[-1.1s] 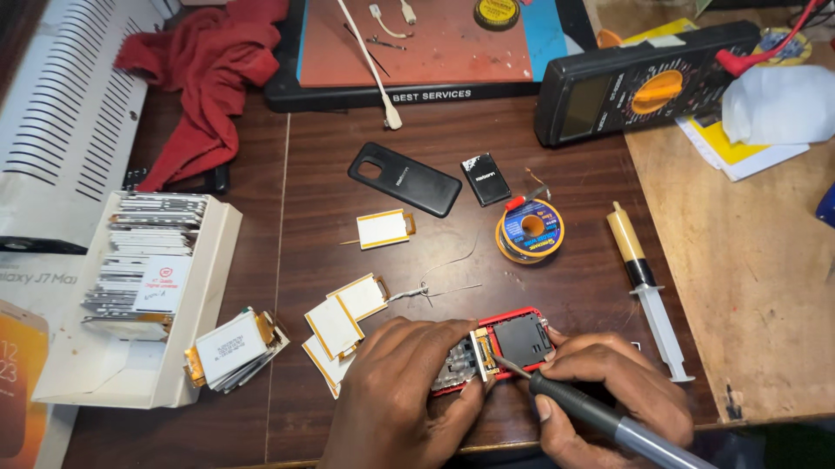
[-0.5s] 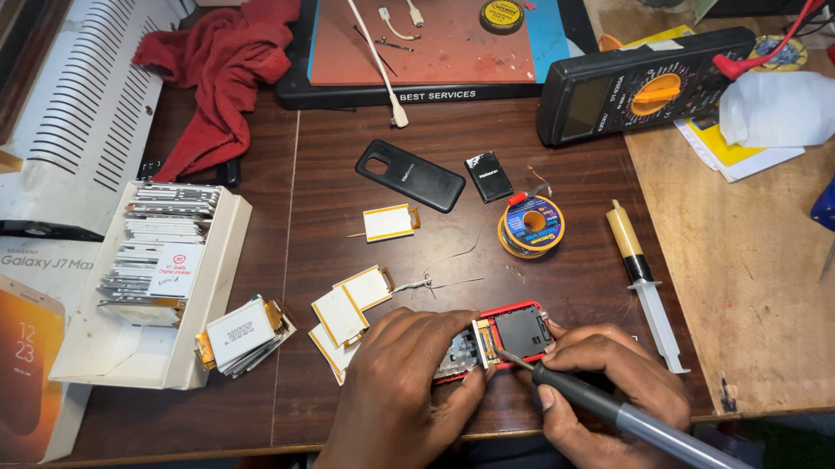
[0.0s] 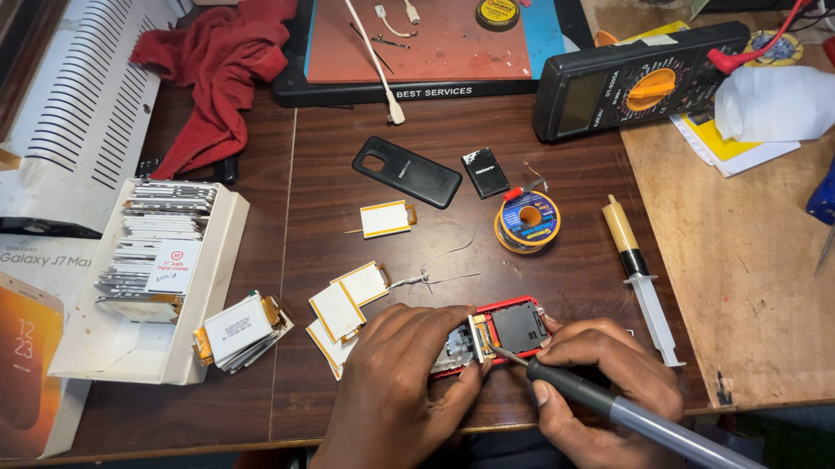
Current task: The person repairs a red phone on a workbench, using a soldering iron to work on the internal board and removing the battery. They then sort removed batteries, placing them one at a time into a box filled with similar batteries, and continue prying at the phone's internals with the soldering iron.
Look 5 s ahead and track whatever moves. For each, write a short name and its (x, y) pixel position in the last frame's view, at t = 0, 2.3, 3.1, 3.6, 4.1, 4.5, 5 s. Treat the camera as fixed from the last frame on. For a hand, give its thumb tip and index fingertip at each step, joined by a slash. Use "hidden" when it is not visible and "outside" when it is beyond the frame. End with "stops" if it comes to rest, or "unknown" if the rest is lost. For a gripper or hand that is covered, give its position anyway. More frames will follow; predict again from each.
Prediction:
red phone: (489, 336) (500, 314) (510, 321) (508, 324) (507, 319) (506, 318) (497, 318)
black and grey soldering iron: (605, 404) hidden (646, 363) (666, 349) (667, 321) (637, 300) (616, 298)
left hand: (474, 371)/(465, 315) (496, 347)/(490, 297) (509, 358)/(487, 300) (504, 360)/(483, 305) (501, 349)/(482, 307) (499, 355)/(479, 305) (494, 358)/(474, 302)

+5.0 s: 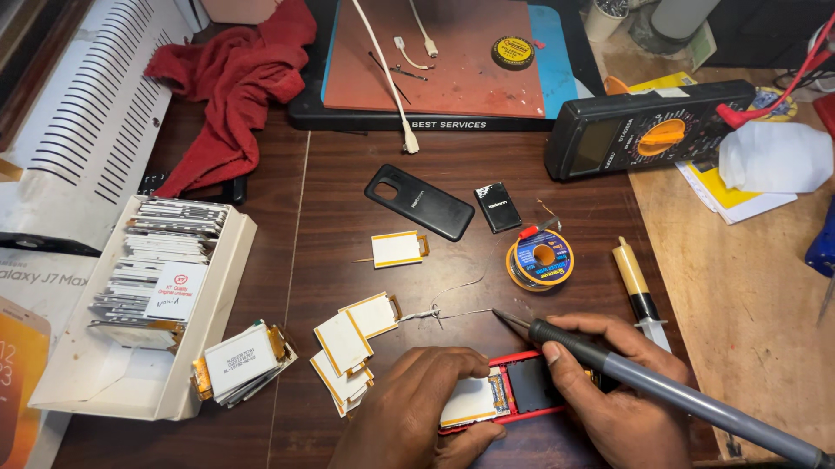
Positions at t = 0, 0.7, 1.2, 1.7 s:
black and grey soldering iron: (633, 374) (644, 374) outside outside
left hand: (498, 438)/(478, 371) (500, 438)/(478, 370) (498, 455)/(471, 390) (479, 445)/(502, 412)
right hand: (549, 351)/(554, 323) (568, 350)/(568, 328) (629, 443)/(635, 415) (596, 460)/(603, 434)

